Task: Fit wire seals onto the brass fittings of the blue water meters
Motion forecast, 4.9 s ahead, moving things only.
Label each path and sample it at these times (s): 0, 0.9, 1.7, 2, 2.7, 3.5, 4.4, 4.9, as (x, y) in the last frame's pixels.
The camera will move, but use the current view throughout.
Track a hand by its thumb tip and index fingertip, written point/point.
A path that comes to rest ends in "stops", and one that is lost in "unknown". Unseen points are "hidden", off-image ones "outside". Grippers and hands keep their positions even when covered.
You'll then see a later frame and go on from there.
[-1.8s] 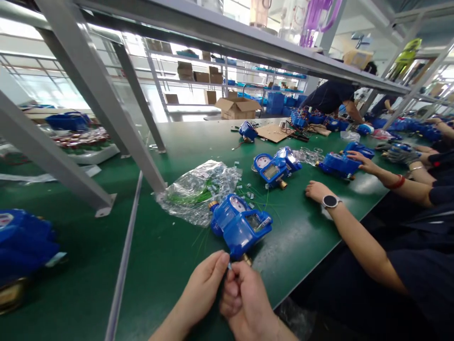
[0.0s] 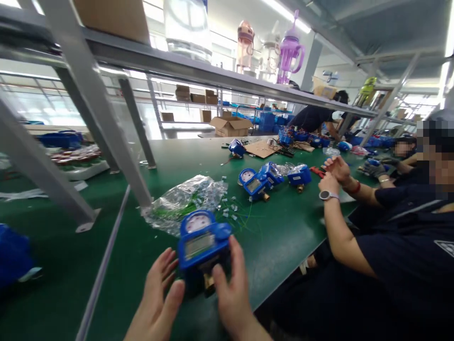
blue water meter with brass fittings: (204, 248) (166, 257) (159, 270) stops
clear seal with green wire: hidden hidden (211, 322) (179, 322) (154, 314) (148, 319) hidden hidden
left hand: (176, 277)/(169, 253) (141, 271)/(132, 255) (205, 328)/(211, 340) (169, 333)/(180, 330) (156, 322)/(172, 321) (157, 319)/(171, 320) unknown
right hand: (220, 269)/(233, 240) (239, 205)/(241, 205) (213, 295)/(212, 294) (182, 313)/(182, 315) (149, 309)/(142, 312) (139, 313)/(130, 317) (152, 298)/(149, 297) unknown

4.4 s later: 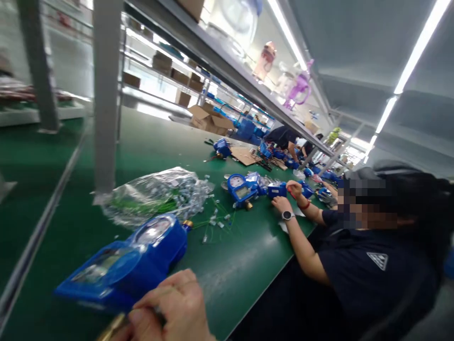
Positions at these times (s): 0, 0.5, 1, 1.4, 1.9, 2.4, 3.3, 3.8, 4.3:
clear seal with green wire: hidden hidden outside outside (161, 303) (207, 298) (204, 317) (205, 315) (198, 317)

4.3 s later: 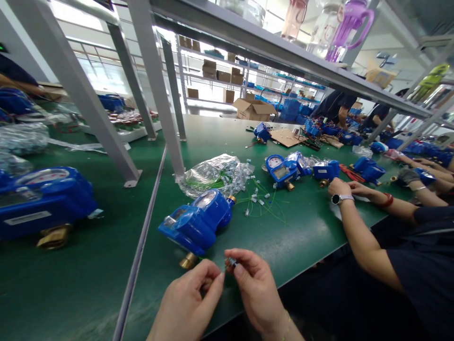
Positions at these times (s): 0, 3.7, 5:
clear seal with green wire: (231, 262) (201, 291) (204, 302)
right hand: (234, 269)/(232, 254) (206, 303)/(204, 314) (208, 294)/(206, 316)

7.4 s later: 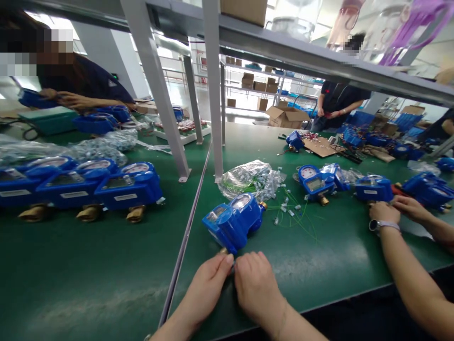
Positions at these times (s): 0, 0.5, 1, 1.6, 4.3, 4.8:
clear seal with green wire: (233, 266) (233, 260) (232, 254) (233, 262) hidden hidden

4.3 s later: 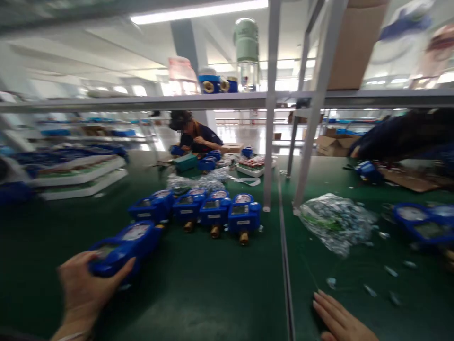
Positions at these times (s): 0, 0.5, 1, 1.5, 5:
blue water meter with brass fittings: outside outside outside (416, 206) outside
right hand: (326, 331)/(316, 306) (426, 294)/(401, 273) (440, 294)/(426, 273) outside/(433, 281) outside

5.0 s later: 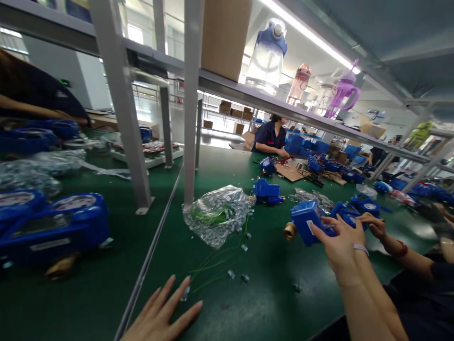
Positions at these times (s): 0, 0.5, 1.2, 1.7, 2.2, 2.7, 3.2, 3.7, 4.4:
blue water meter with brass fittings: (309, 222) (232, 335) (204, 326) (239, 273) (228, 277) (224, 277) stops
clear seal with green wire: hidden hidden hidden (286, 252) (247, 296) (248, 292) (238, 283) stops
right hand: (314, 227)/(322, 220) outside (239, 253)/(235, 254) (303, 220)/(297, 212) (254, 304)/(250, 301) (260, 297)/(250, 296) (251, 295)/(241, 294) (249, 297)/(240, 295) (248, 295)/(238, 291)

